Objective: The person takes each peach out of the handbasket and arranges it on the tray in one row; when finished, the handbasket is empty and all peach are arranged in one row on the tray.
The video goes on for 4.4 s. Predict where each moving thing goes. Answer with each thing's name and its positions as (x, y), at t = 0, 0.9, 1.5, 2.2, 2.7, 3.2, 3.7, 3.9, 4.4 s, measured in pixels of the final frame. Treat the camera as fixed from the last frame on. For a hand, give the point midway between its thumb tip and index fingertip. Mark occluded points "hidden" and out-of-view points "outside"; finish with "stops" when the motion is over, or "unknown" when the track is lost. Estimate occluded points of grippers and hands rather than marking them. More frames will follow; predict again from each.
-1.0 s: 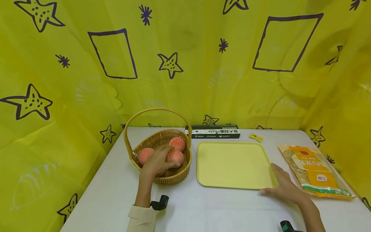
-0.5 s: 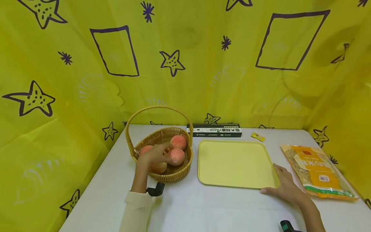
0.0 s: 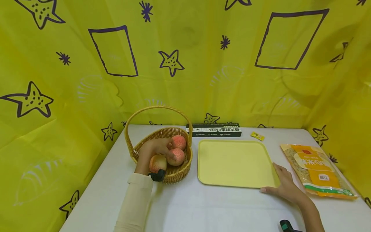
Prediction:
pink peach: (177, 157) (177, 157) (177, 157) (177, 154) (180, 152) (185, 153) (199, 156) (205, 157) (229, 159)
left hand: (178, 154) (180, 155) (180, 156) (180, 151) (183, 151) (189, 152) (205, 157) (212, 159) (236, 156)

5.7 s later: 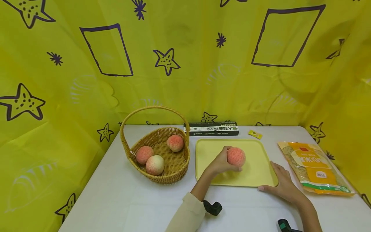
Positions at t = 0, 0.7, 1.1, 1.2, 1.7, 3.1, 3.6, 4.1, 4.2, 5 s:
pink peach: (236, 157) (247, 158) (251, 155) (252, 154) (258, 154) stops
left hand: (241, 159) (252, 159) (257, 156) (258, 155) (263, 156) (264, 155) (260, 155) (253, 158) (252, 158) (233, 157)

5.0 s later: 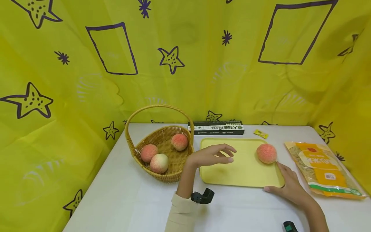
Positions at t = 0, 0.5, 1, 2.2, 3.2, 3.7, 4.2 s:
left hand: (237, 157) (210, 153) (192, 143) (183, 141) (182, 141) (181, 139) (183, 136)

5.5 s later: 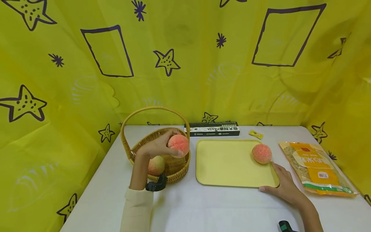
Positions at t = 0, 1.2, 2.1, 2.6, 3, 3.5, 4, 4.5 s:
pink peach: (179, 146) (212, 157) (227, 158) (229, 160) (234, 157) (238, 154) (241, 154) (244, 154)
left hand: (185, 145) (218, 156) (231, 151) (235, 159) (240, 153) (244, 153) (246, 152) (249, 152)

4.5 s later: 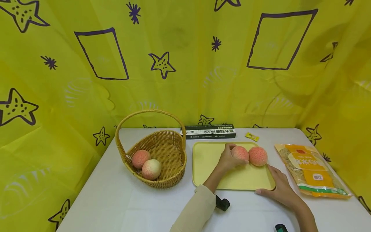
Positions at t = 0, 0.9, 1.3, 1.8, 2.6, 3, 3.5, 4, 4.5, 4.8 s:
left hand: (245, 154) (245, 154) (245, 154) (241, 156) (231, 161) (208, 158) (174, 144) (157, 147) (154, 152) (153, 152)

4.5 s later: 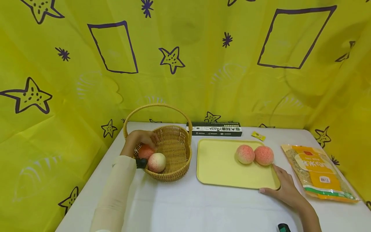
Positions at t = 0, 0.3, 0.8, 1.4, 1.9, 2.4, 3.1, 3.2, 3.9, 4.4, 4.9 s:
pink peach: (146, 151) (146, 151) (146, 152) (151, 150) (153, 149) (154, 148) (162, 141) (163, 140) (174, 148) (179, 151) (185, 151)
left hand: (160, 146) (158, 147) (158, 150) (161, 147) (162, 146) (163, 146) (168, 141) (170, 140) (180, 147) (188, 150) (192, 153)

